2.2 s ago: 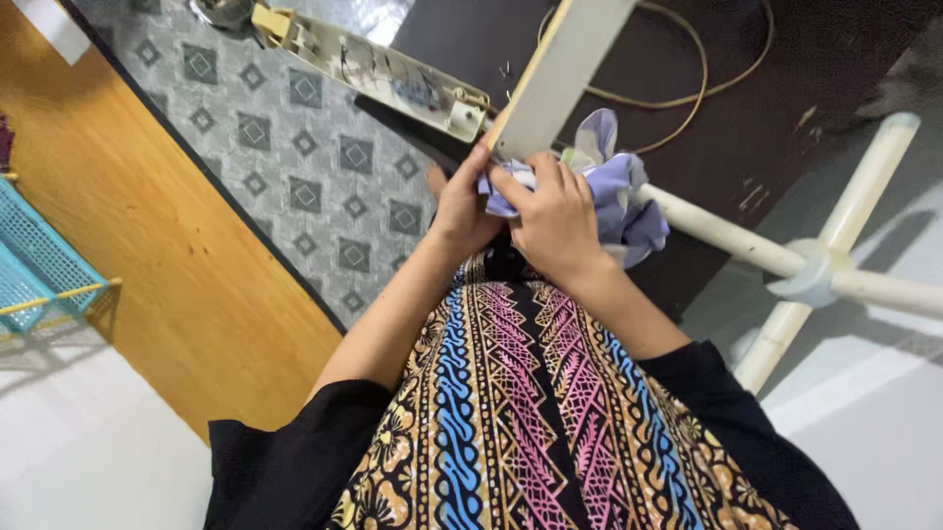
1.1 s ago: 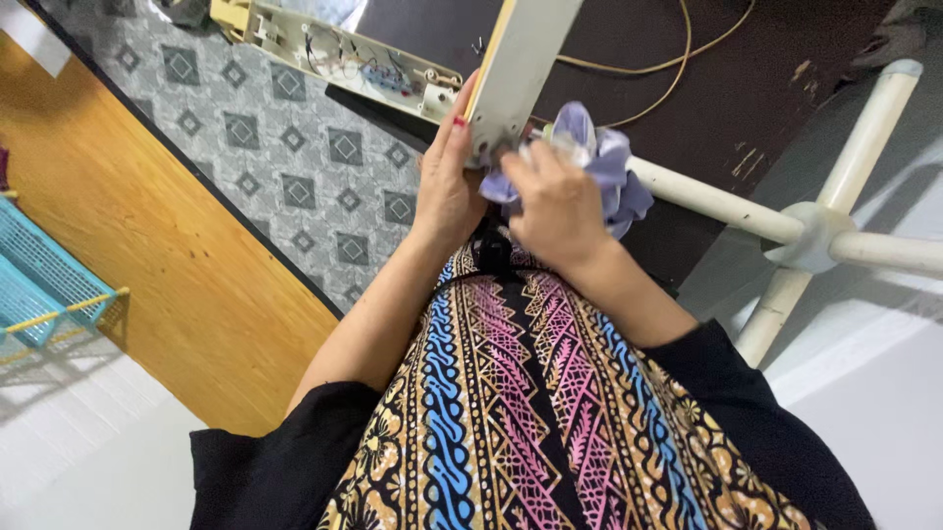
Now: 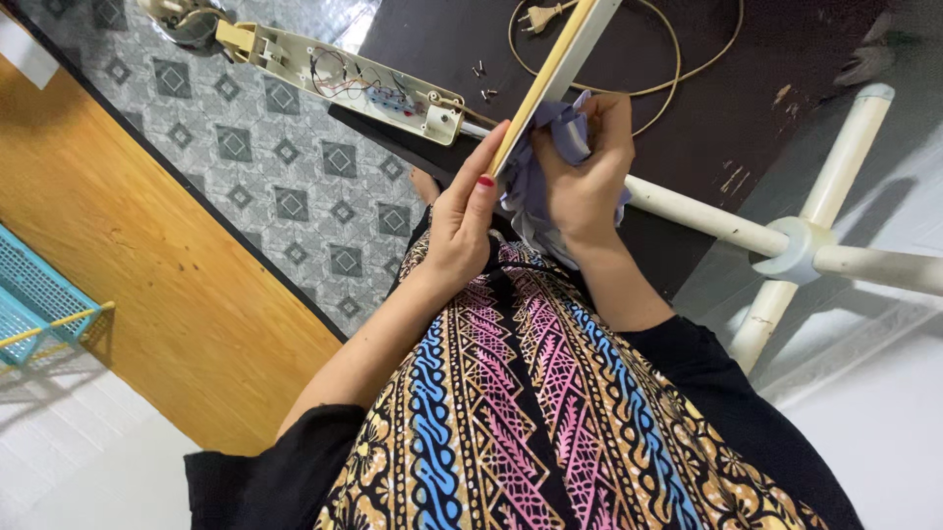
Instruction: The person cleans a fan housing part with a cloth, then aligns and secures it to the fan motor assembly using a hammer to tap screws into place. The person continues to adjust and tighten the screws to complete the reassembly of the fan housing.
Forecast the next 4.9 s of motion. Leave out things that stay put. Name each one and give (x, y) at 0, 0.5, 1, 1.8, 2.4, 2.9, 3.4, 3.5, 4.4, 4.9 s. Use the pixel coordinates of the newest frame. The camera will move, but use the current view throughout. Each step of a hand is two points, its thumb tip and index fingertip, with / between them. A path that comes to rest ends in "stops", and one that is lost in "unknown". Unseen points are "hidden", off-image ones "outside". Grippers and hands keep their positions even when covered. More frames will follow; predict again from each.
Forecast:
yellow and white plastic fan housing cover: (567, 47) (562, 51) (585, 65) (601, 71) (541, 82) (429, 123) (468, 184) (471, 198) (493, 201) (504, 209)
purple and white cloth: (553, 169) (554, 165) (555, 178) (568, 169) (572, 178) (543, 186) (528, 163) (538, 162) (564, 155) (586, 163)
left hand: (492, 179)/(498, 130) (485, 178)/(494, 132) (497, 181)/(507, 138) (505, 194)/(518, 154) (447, 195)/(466, 159) (410, 154)/(454, 118) (462, 162)/(492, 145) (470, 167)/(498, 147) (499, 185)/(522, 156) (524, 190)/(535, 134)
right hand: (534, 136)/(572, 125) (533, 127)/(574, 105) (546, 133)/(589, 107) (595, 117)/(630, 98) (507, 168)/(550, 131) (457, 223)/(473, 191) (544, 125)/(559, 121) (547, 119)/(560, 122) (570, 110)/(585, 111) (602, 117)/(606, 119)

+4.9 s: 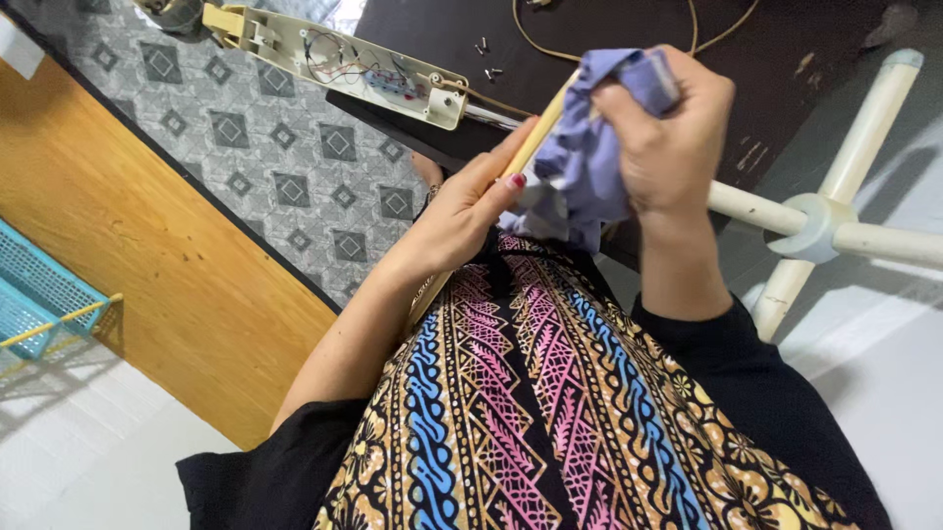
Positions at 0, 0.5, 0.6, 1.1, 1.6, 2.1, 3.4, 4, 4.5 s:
yellow and white plastic fan housing cover: (498, 199) (492, 202) (495, 200) (485, 172) (497, 179) (498, 181) (447, 89) (485, 96) (455, 89)
purple and white cloth: (582, 147) (562, 163) (592, 125) (593, 146) (603, 146) (597, 143) (503, 165) (555, 118) (528, 165)
left hand: (519, 178)/(528, 118) (517, 178)/(521, 112) (521, 183)/(523, 115) (508, 165)/(500, 77) (521, 179)/(512, 91) (526, 182)/(516, 93) (441, 52)/outside (430, 60)/(498, 49) (403, 61)/(431, 41)
right hand: (598, 97)/(602, 99) (580, 105)/(611, 89) (603, 85)/(644, 64) (609, 93)/(607, 88) (615, 78)/(604, 91) (609, 83)/(599, 91) (482, 207)/(486, 197) (553, 81)/(568, 52) (509, 209)/(487, 173)

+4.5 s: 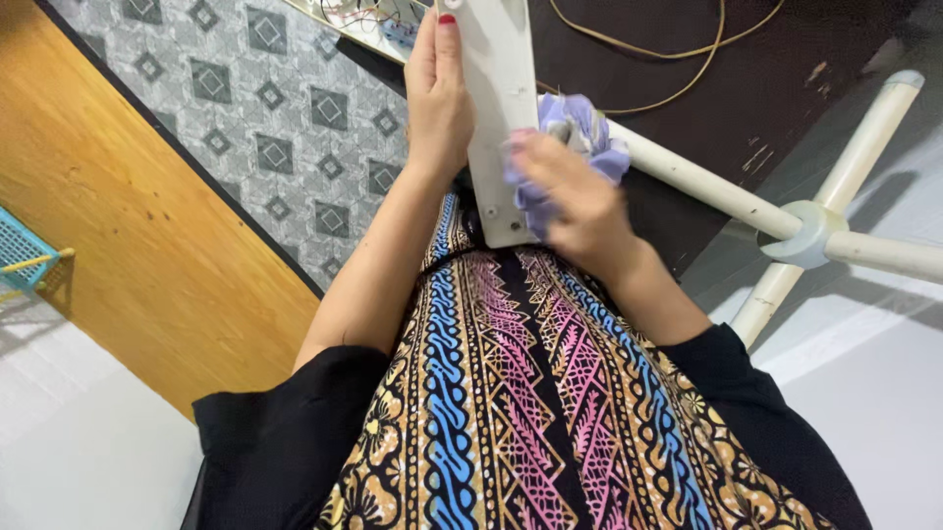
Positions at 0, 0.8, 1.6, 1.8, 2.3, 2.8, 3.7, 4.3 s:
yellow and white plastic fan housing cover: (497, 66) (543, 114) (499, 174) (452, 165) (476, 174) (472, 173) (467, 171) (519, 139)
purple and white cloth: (567, 155) (711, 121) (662, 111) (696, 115) (672, 141) (657, 134) (665, 121) (641, 133)
left hand: (448, 28)/(477, 11) (548, 154)/(539, 22) (502, 185)/(536, 90) (463, 168)/(480, 74) (489, 173)/(519, 95) (493, 174)/(523, 99) (491, 181)/(523, 104) (549, 188)/(506, 69)
right hand: (540, 198)/(524, 158) (761, 73)/(809, 36) (681, 81)/(692, 50) (758, 77)/(784, 56) (616, 103)/(618, 97) (644, 103)/(646, 85) (649, 105)/(659, 94) (668, 111)/(672, 93)

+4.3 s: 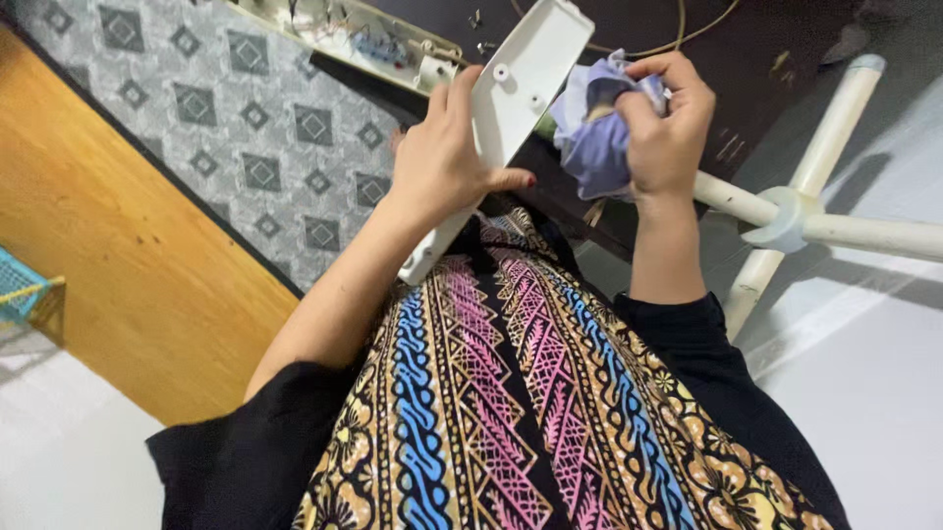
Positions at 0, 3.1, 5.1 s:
yellow and white plastic fan housing cover: (486, 140) (448, 24) (323, 84)
purple and white cloth: (604, 130) (486, 169) (478, 67)
left hand: (519, 186)/(469, 73) outside unknown
right hand: (628, 107)/(630, 90) (487, 160)/(479, 133) (440, 163)/(452, 151)

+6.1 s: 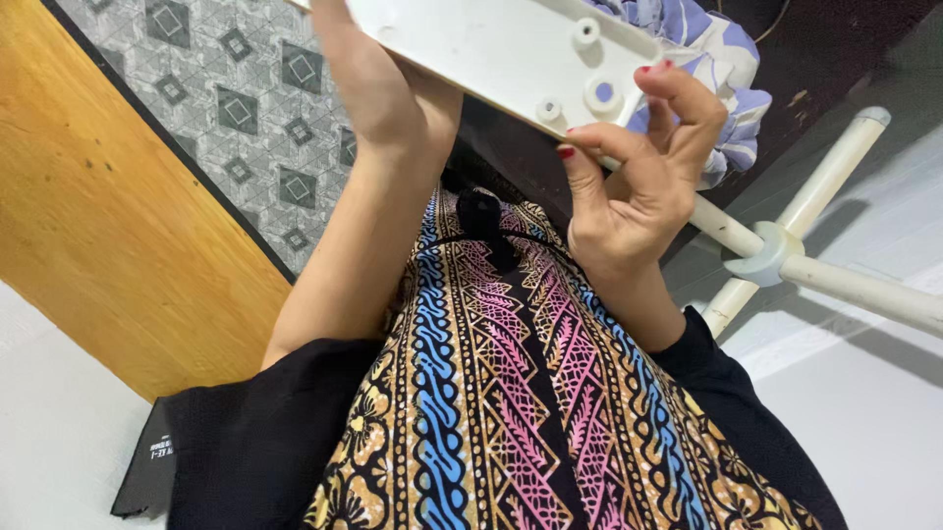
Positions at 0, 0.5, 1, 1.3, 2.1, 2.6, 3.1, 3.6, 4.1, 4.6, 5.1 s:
yellow and white plastic fan housing cover: (464, 37) (500, 80) (516, 179) (508, 166) (481, 188) (479, 190) (479, 191) (548, 91) (499, 96) (654, 72) (541, 110)
right hand: (554, 139)/(568, 137) (592, 151)/(605, 142) (616, 198)/(635, 174) (609, 200)/(630, 189) (578, 192)/(574, 149) (563, 236)/(563, 219) (539, 245)/(554, 235) (692, 152)/(693, 150) (596, 148)/(636, 116) (608, 126)/(673, 57) (555, 144)/(583, 94)

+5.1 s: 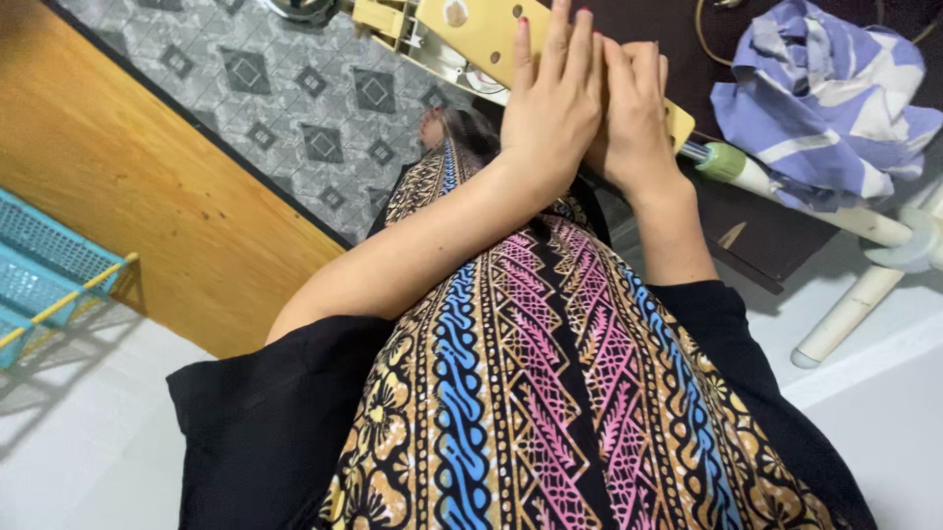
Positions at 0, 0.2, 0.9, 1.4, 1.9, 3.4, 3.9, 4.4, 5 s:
yellow and white plastic fan housing cover: (553, 66) (539, 84) (533, 89) (527, 89) (534, 88) (542, 85) (537, 75) (530, 71) (529, 75)
left hand: (581, 91)/(595, 25) (560, 99)/(572, 41) (528, 103)/(549, 47) (528, 100)/(548, 47) (522, 103)/(552, 50) (517, 106)/(548, 39) (508, 118)/(547, 49) (560, 132)/(595, 56) (582, 140)/(613, 68)
right hand: (573, 103)/(598, 41) (559, 124)/(579, 50) (561, 127)/(562, 55) (565, 124)/(559, 55) (567, 127)/(565, 63) (583, 104)/(631, 60) (591, 147)/(625, 73) (606, 151)/(646, 88) (609, 148)/(643, 85)

